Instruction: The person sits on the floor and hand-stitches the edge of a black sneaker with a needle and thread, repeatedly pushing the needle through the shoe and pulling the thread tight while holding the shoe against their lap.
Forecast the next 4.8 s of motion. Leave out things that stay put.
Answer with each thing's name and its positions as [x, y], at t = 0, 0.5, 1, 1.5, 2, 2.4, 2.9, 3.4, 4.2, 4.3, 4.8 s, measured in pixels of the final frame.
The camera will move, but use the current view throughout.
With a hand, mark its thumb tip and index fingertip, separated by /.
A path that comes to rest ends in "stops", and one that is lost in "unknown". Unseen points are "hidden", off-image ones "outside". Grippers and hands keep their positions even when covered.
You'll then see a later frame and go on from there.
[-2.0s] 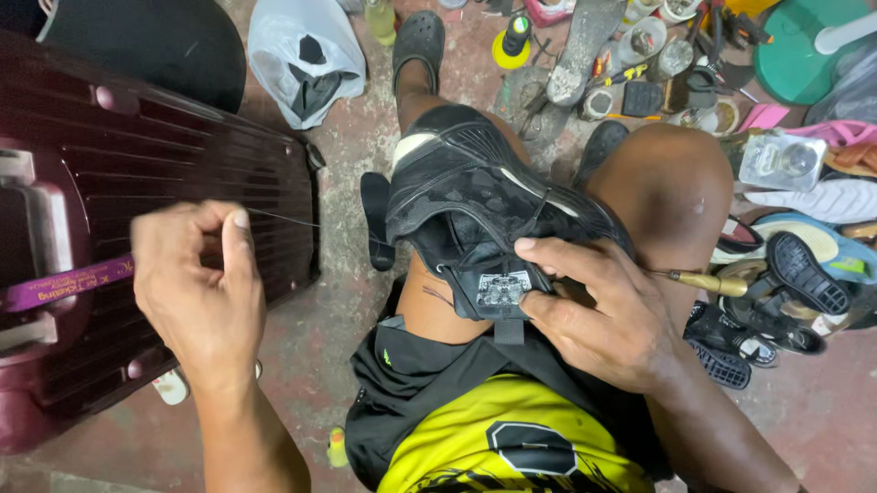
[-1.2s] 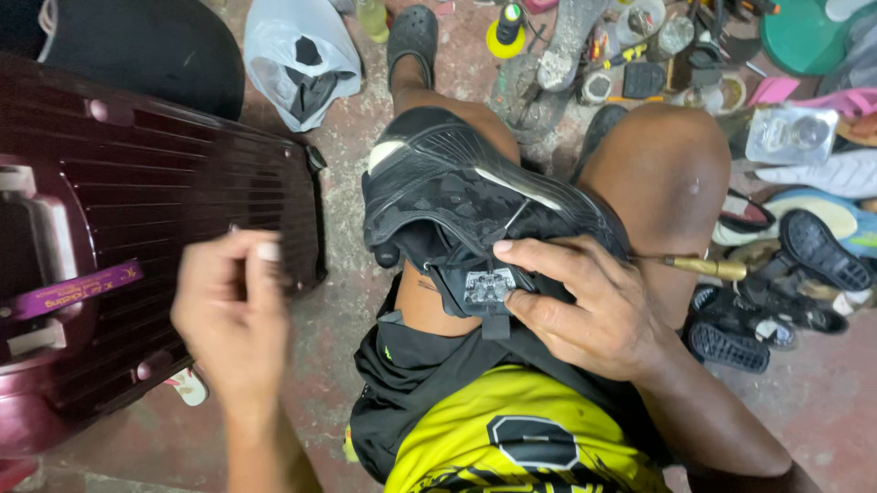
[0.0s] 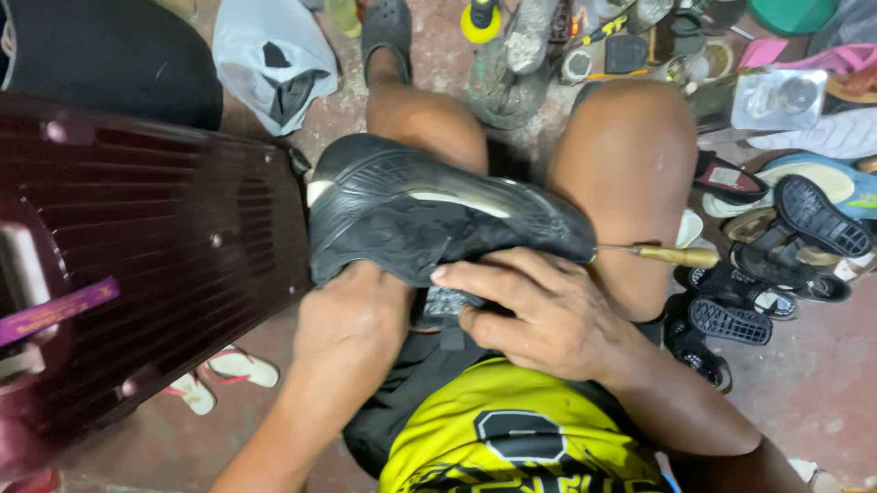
black sneaker: [436, 219] [445, 235] [480, 238] [442, 248] [429, 251] [425, 256] [416, 256] [399, 253] [437, 246] [437, 249] [432, 261]
stitching awl with wooden handle: [665, 253] [696, 256] [699, 248] [659, 247] [605, 261] [589, 268] [563, 284] [567, 275] [597, 285] [597, 288] [594, 279]
left hand: [397, 293]/[393, 286] [415, 320]/[416, 311] [459, 289]/[476, 267] [455, 255]/[471, 234] [444, 250]/[460, 230] [434, 252]/[452, 233] [425, 256]/[443, 238] [406, 265]/[427, 245] [427, 254]/[447, 233] [427, 254]/[447, 233] [422, 273]/[443, 250]
right hand: [471, 318]/[473, 317] [503, 352]/[512, 344] [523, 360]/[529, 344] [646, 266]/[644, 221] [618, 278]/[613, 262] [596, 280]/[595, 269] [571, 290]/[577, 283] [585, 292]/[581, 275] [582, 294]/[626, 290] [582, 295]/[627, 293] [582, 287]/[622, 285]

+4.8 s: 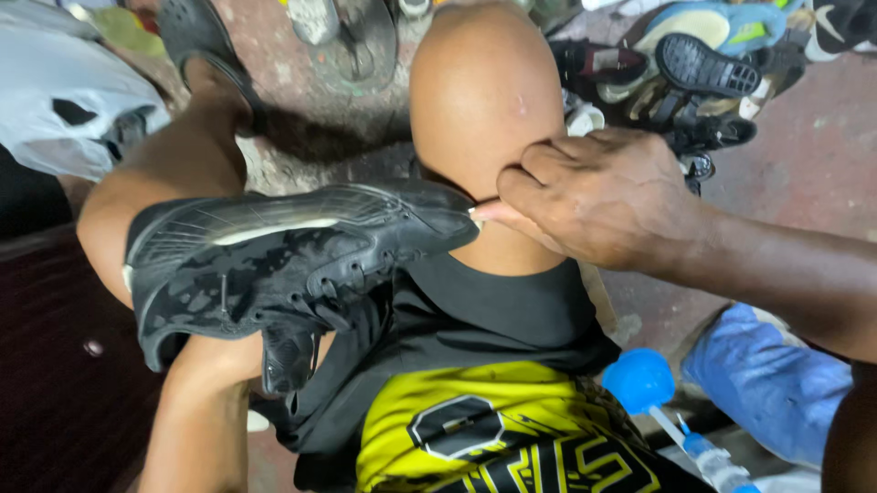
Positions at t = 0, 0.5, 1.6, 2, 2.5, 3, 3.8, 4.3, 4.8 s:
black sneaker: [290, 257] [258, 222] [294, 260] [302, 276] [292, 275] [294, 287] [249, 381] outside [210, 446]
stitching awl with wooden handle: [496, 201] [503, 200] [568, 222] [576, 238] [599, 236] [543, 262] [540, 335] outside [501, 458]
thin black thread: hidden hidden [501, 236] [513, 251] [519, 240] [447, 285] [231, 417] outside outside
left hand: [281, 279]/[300, 236] [424, 295]/[406, 237] [482, 259]/[456, 210] [500, 282]/[477, 226] [524, 257]/[502, 241] [464, 275]/[458, 266] outside unknown
right hand: [485, 219]/[535, 195] [497, 216]/[541, 195] [611, 222]/[593, 214] [596, 242]/[599, 235] [587, 244]/[602, 234] [554, 268]/[547, 254] [465, 351]/[452, 318] outside/[440, 483] [453, 447]/[456, 408]

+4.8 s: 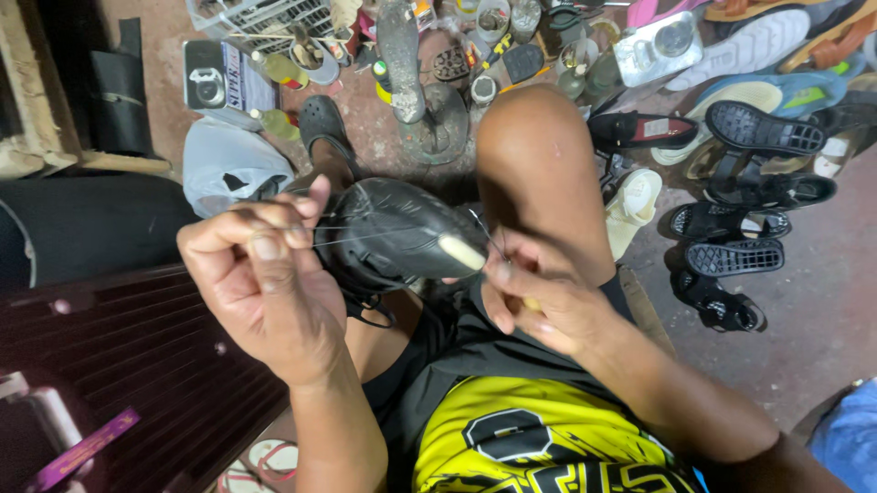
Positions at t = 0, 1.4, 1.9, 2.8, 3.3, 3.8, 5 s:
black sneaker: [384, 236] [402, 209] [400, 212] [397, 228] [418, 225] [405, 236] [430, 244]
stitching awl with wooden handle: [523, 293] [588, 231] [587, 234] hidden hidden [595, 267] [626, 233]
thin black thread: [356, 236] [499, 229] [524, 231] [563, 235] [556, 233] [534, 241] hidden
left hand: [267, 236]/[267, 242] [432, 212]/[424, 190] [542, 257]/[540, 167] [557, 284]/[522, 169] [571, 270]/[535, 167] [362, 298]/[368, 288] [419, 296]/[418, 261]
right hand: [494, 275]/[498, 269] [553, 233]/[563, 237] [542, 249]/[548, 234] [765, 125]/[750, 124] [587, 275]/[577, 242] [549, 290]/[558, 229] [568, 278]/[584, 204]

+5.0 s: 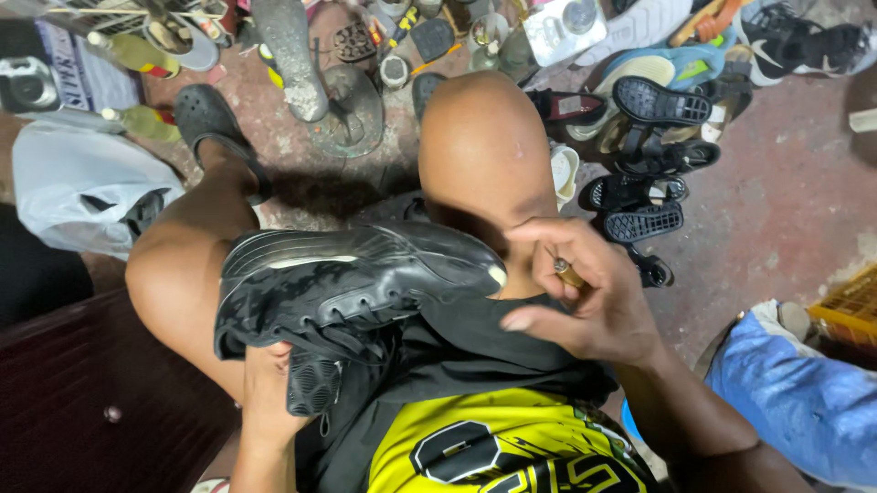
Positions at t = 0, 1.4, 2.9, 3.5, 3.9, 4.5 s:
black sneaker: [345, 285] [350, 297] [303, 307] [352, 276] [357, 271] [363, 285]
stitching awl with wooden handle: [566, 271] [497, 289] [482, 276] [520, 263] [574, 253] hidden
thin black thread: hidden hidden [174, 404] [401, 301] [519, 248] [520, 295]
left hand: [339, 350]/[333, 309] [348, 347]/[344, 329] [255, 420]/[239, 383] [331, 327]/[334, 306] [345, 311]/[339, 286] [343, 315]/[347, 302]
right hand: [507, 325]/[517, 239] [512, 306]/[499, 296] [428, 311]/[437, 250] [481, 314]/[485, 209] [548, 295]/[536, 200] [580, 280]/[574, 282]

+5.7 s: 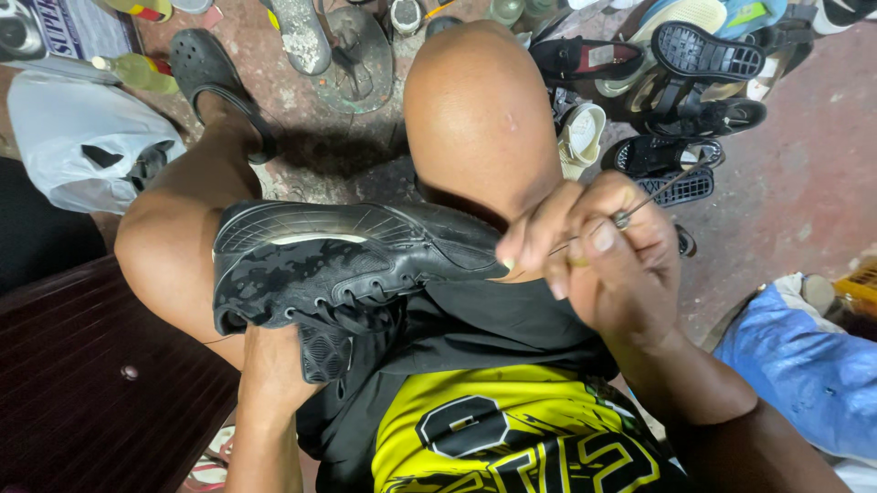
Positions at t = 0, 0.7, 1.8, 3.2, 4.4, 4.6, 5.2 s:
black sneaker: [349, 263] [279, 251] [359, 249] [348, 252] [353, 290] [354, 292] [325, 306]
stitching awl with wooden handle: [623, 219] [453, 189] [672, 145] [505, 234] [452, 305] [447, 311] [483, 305]
thin black thread: [555, 251] [490, 262] [237, 376] [237, 376] [237, 376] [237, 376] [219, 390]
left hand: [343, 321]/[336, 285] [242, 302]/[247, 268] [411, 327]/[390, 263] [402, 331]/[384, 263] [341, 377]/[346, 362] [348, 383]/[348, 371] [212, 422]/[246, 419]
right hand: [598, 223]/[582, 248] [422, 192]/[439, 214] [716, 121]/[645, 134] [536, 244]/[512, 227] [508, 338]/[473, 307] [494, 337]/[463, 288] [468, 321]/[470, 292]

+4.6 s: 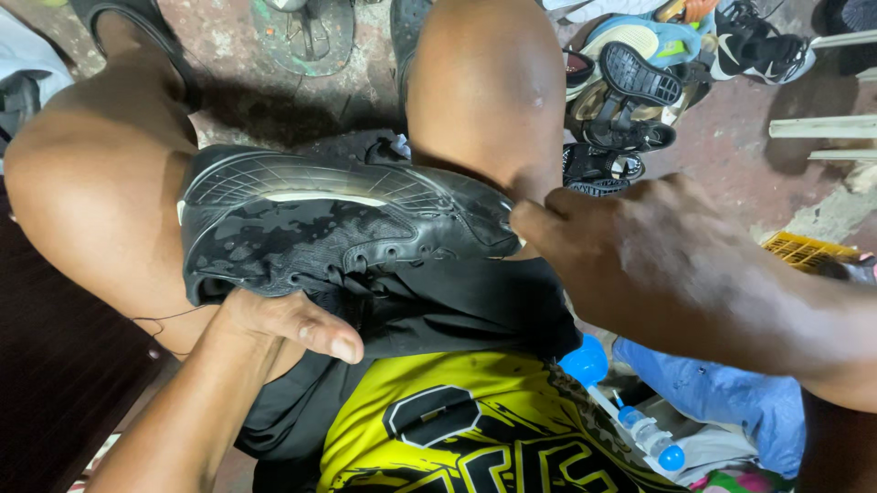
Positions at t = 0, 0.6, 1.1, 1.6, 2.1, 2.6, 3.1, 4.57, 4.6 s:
black sneaker: [340, 219] [330, 208] [298, 207] [295, 206] [292, 215] [301, 216] [302, 220] [296, 237] [298, 235]
stitching awl with wooden handle: [511, 223] [580, 206] [577, 176] [506, 195] [483, 218] [487, 200] hidden [574, 187] [575, 183]
thin black thread: [158, 326] [124, 342] [93, 358] [102, 348] [111, 338] hidden hidden hidden hidden
left hand: [326, 338]/[323, 323] [126, 375]/[184, 375] [197, 347]/[141, 326] [136, 359]/[178, 365] [263, 275]/[265, 246] [281, 258]/[287, 235] [280, 264]/[285, 242] [270, 277]/[273, 258] [270, 279]/[272, 259]
right hand: [580, 256]/[538, 191] [557, 228]/[557, 191] [555, 198]/[531, 162] [550, 218]/[521, 192] [552, 238]/[514, 223] [538, 220]/[535, 197] [526, 214]/[526, 209] [541, 212]/[633, 169] [539, 211]/[634, 167]

